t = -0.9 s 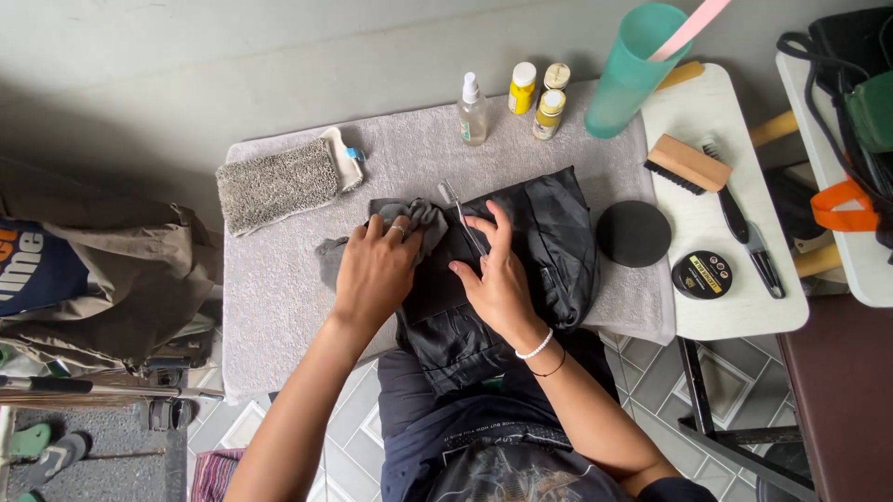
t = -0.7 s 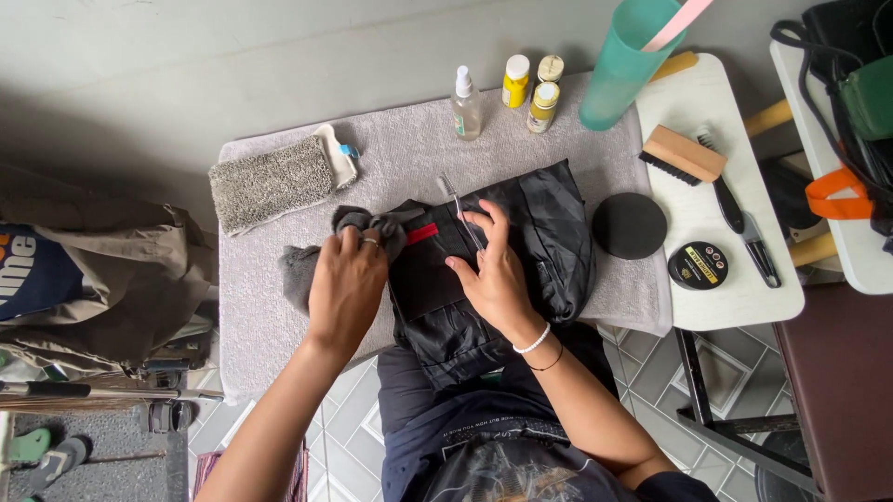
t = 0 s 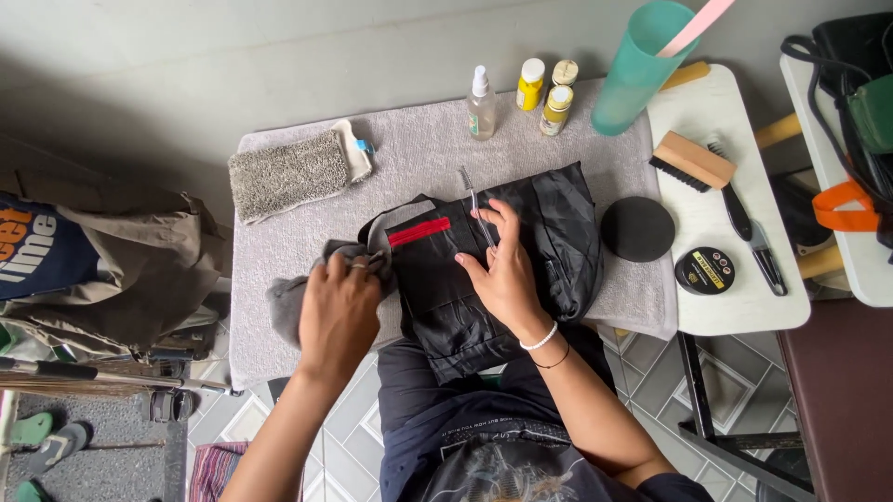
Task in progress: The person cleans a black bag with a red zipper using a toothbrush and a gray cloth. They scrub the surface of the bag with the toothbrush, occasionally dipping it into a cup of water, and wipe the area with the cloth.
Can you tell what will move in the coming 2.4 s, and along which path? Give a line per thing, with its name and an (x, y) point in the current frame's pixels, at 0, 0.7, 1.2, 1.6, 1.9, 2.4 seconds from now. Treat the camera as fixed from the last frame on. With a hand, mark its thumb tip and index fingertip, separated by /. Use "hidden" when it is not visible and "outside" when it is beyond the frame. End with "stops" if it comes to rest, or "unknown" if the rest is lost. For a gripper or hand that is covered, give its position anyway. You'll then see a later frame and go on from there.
black bag with red zipper: (491, 272) (491, 272) (491, 272) (497, 280) (492, 280) (485, 316)
gray cloth: (324, 290) (325, 266) (315, 277) stops
small gray toothbrush: (476, 206) (477, 209) (486, 186) (437, 166) (442, 168) (435, 345)
left hand: (359, 294)/(368, 290) (359, 265)/(309, 247) (336, 274)/(330, 256) (403, 283)/(403, 271) (390, 283)/(346, 228) (434, 335)/(448, 327)
right hand: (461, 258)/(492, 203) (459, 256)/(482, 218) (465, 240)/(484, 231) (465, 213)/(464, 189) (467, 218)/(473, 202) (441, 369)/(458, 374)

